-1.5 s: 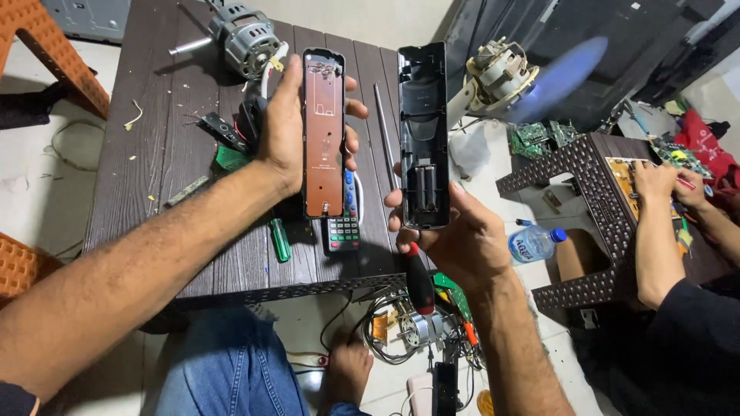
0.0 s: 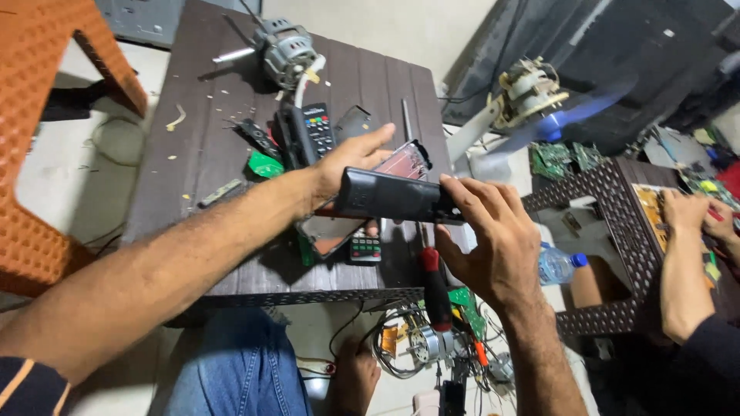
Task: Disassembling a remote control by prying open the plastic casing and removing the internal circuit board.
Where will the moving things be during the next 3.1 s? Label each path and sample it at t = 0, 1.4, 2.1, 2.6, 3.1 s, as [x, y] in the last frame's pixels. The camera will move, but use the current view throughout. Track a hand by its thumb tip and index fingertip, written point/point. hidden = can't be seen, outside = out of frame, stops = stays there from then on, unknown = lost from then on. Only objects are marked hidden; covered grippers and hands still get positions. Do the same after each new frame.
remote front half with orange circuit board: [368, 199] [362, 163] [365, 169] stops
black remote back casing: [402, 198] [479, 154] [495, 171] [472, 187] [496, 184]
left hand: [390, 121]/[414, 166] [364, 94]/[401, 118] [371, 98]/[404, 123] [370, 101]/[403, 127] [372, 102]/[405, 134]
right hand: [443, 223]/[442, 175] [442, 217]/[434, 168] [448, 228]/[443, 174] [455, 215]/[450, 164] [497, 183]/[488, 161]

